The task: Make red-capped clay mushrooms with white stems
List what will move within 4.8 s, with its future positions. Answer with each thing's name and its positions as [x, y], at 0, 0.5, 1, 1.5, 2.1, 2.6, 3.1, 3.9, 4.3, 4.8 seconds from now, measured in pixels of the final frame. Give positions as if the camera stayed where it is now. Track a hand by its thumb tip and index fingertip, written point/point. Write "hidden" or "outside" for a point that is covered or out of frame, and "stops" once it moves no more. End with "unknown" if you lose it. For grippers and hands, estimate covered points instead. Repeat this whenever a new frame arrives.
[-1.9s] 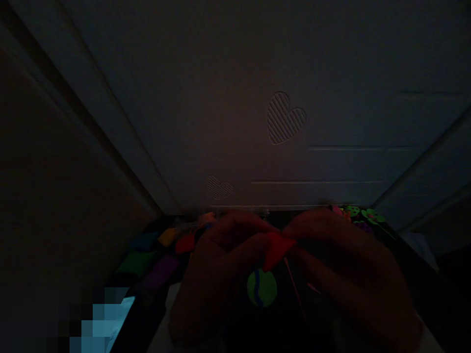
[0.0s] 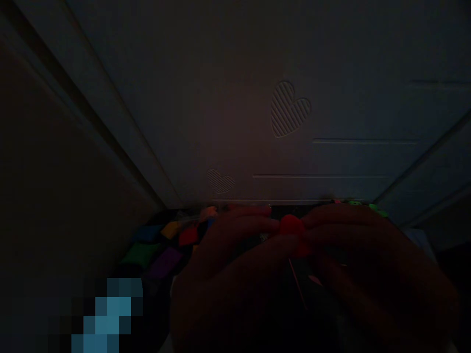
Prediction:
red clay mushroom cap: [294, 233] [294, 233] [294, 242] [297, 245] [293, 240] [279, 222] [277, 215] [264, 228] [268, 232] [269, 221]
thin pink sculpting tool: [297, 280] [297, 280] [297, 280] [297, 280] [297, 280] [297, 280] [297, 280] [325, 252] [309, 250] hidden
left hand: [280, 256]/[296, 250] [281, 261]/[304, 251] [267, 252]/[284, 236] [267, 249]/[280, 234] [272, 236]/[262, 208] [266, 217]/[257, 197] [269, 211]/[264, 197] [253, 224]/[252, 211] [262, 227]/[256, 215] [258, 214]/[261, 202]
right hand: [309, 250]/[305, 246] [311, 251]/[304, 249] [306, 249]/[307, 240] [309, 247]/[305, 240] [313, 244]/[312, 239] [312, 224]/[302, 209] [303, 206]/[298, 208] [327, 255]/[313, 249] unknown

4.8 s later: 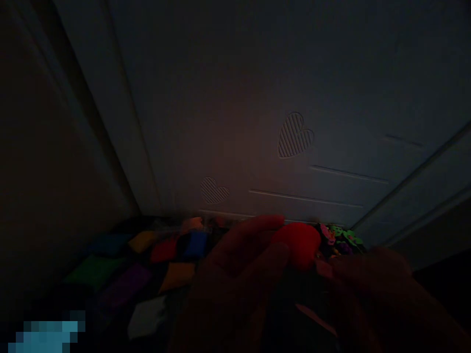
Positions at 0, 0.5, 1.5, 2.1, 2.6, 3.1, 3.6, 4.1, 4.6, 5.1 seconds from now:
red clay mushroom cap: [298, 243] [293, 237] [290, 233] [290, 229] [292, 232] [298, 242] [297, 243] [300, 242] [296, 238] [269, 221]
thin pink sculpting tool: [326, 270] [310, 255] [316, 254] [307, 263] [312, 259] [328, 258] [321, 266] [323, 260] [324, 271] [314, 249]
left hand: [291, 235]/[284, 221] [284, 231]/[285, 222] [289, 239]/[266, 215] [289, 239]/[266, 214] [293, 247]/[270, 218] [307, 255]/[280, 217] [305, 258]/[278, 219] [307, 254]/[281, 218] [301, 253]/[274, 217] [272, 228]/[252, 203]
right hand: [333, 271]/[313, 281] [318, 269]/[314, 260] [312, 269]/[312, 260] [312, 276]/[314, 268] [314, 278]/[313, 265] [337, 280]/[324, 261] [321, 284]/[318, 274] [330, 279]/[324, 265] [329, 291]/[319, 273] [315, 259]/[307, 253]

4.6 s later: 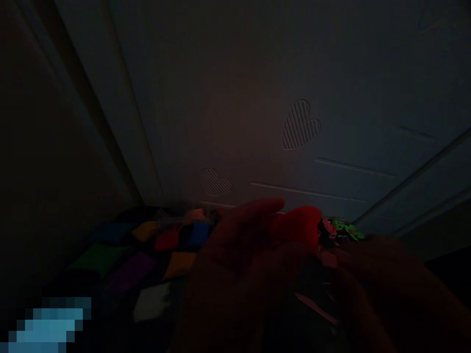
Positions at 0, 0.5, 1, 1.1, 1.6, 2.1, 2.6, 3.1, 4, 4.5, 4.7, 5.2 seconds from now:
red clay mushroom cap: [300, 227] [272, 209] [245, 196] [249, 199] [311, 249] [312, 251] [311, 255] [305, 258] [305, 254] [305, 252] [299, 249] [303, 254]
thin pink sculpting tool: [330, 260] [318, 238] [282, 259] [282, 259] hidden hidden hidden hidden hidden hidden hidden hidden
left hand: [305, 242]/[277, 205] [274, 217]/[254, 191] [246, 201]/[239, 184] [252, 202]/[246, 185] [303, 237]/[305, 227] [307, 247]/[316, 241] [306, 250]/[312, 247] [303, 260]/[301, 255] [300, 259]/[299, 259] [297, 247]/[301, 251] [300, 254]/[299, 242] [300, 251]/[303, 245]
right hand: [334, 281]/[323, 263] [318, 250]/[310, 244] [278, 251]/[277, 248] [278, 244]/[277, 241] [338, 247]/[323, 235] [320, 254]/[319, 254] [314, 250]/[311, 249] [306, 254]/[305, 258] [304, 258]/[307, 261] [316, 247]/[310, 240] [307, 251]/[305, 254] [308, 255]/[306, 254]

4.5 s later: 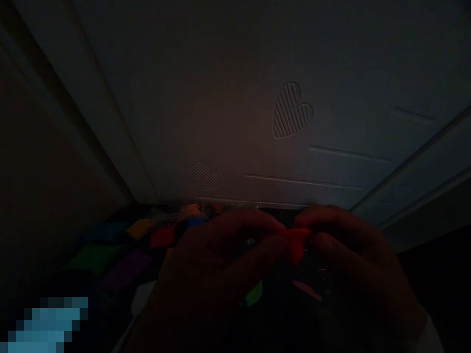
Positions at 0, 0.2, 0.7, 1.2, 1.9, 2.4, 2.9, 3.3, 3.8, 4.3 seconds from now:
left hand: [287, 237]/[291, 241] [290, 244]/[289, 232] [289, 241]/[292, 236] [286, 245]/[290, 238] [288, 248]/[295, 249] [286, 235]/[293, 242] [287, 241]/[283, 228] [291, 240]/[298, 241] [293, 241]/[298, 237] [292, 240]/[300, 232]
right hand: [306, 236]/[299, 229] [296, 241]/[295, 245] [298, 245]/[295, 244] [299, 243]/[297, 246] [294, 244]/[293, 247] [303, 240]/[299, 239] [295, 242]/[295, 247] [297, 239]/[296, 235] [297, 239]/[292, 238] [302, 231]/[298, 226]

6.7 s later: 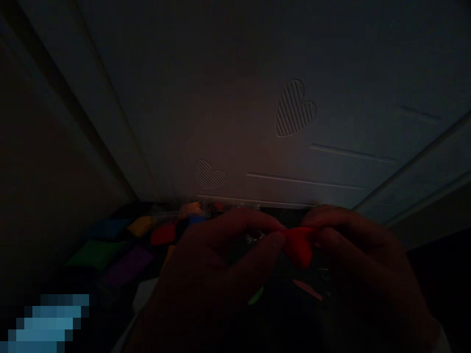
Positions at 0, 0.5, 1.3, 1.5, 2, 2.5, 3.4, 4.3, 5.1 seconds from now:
red clay mushroom cap: [299, 244] [298, 246] [301, 243] [301, 241] [303, 239] [300, 241] [298, 243] [288, 234] [285, 227]
left hand: [285, 235]/[291, 242] [294, 246]/[294, 251] [288, 241]/[291, 239] [286, 240]/[290, 239] [285, 232]/[294, 232] [285, 234]/[294, 241] [282, 233]/[290, 244] [275, 218]/[281, 231] [290, 225]/[297, 233]
right hand: [311, 234]/[307, 233] [297, 248]/[298, 252] [302, 238]/[301, 237] [302, 239]/[300, 238] [305, 231]/[302, 228] [303, 231]/[302, 228] [297, 235]/[294, 236] [297, 229]/[290, 227] [299, 223]/[291, 218]

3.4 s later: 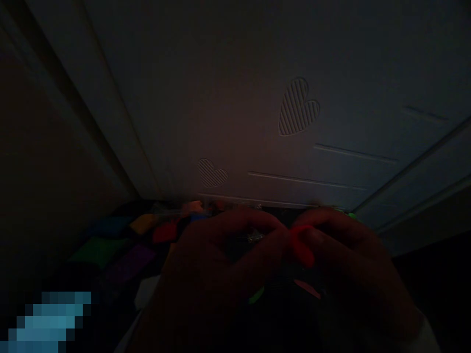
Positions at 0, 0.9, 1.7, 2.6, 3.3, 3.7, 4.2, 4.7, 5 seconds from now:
red clay mushroom cap: [301, 242] [292, 233] [288, 225] [278, 217] [274, 216] [274, 217] [281, 206] stops
left hand: [285, 232]/[293, 243] [278, 217]/[284, 230] [294, 224]/[301, 232] [286, 221]/[293, 217] [281, 227]/[291, 215] [281, 230]/[291, 219] [281, 218]/[291, 205] [288, 213]/[296, 200] [290, 210]/[296, 196]
right hand: [301, 233]/[298, 235] [300, 228]/[294, 226] [303, 222]/[294, 216] [285, 242]/[285, 221] [285, 245]/[287, 226] [286, 244]/[285, 227] [293, 231]/[296, 210] [292, 229]/[291, 209] [292, 229]/[289, 207]

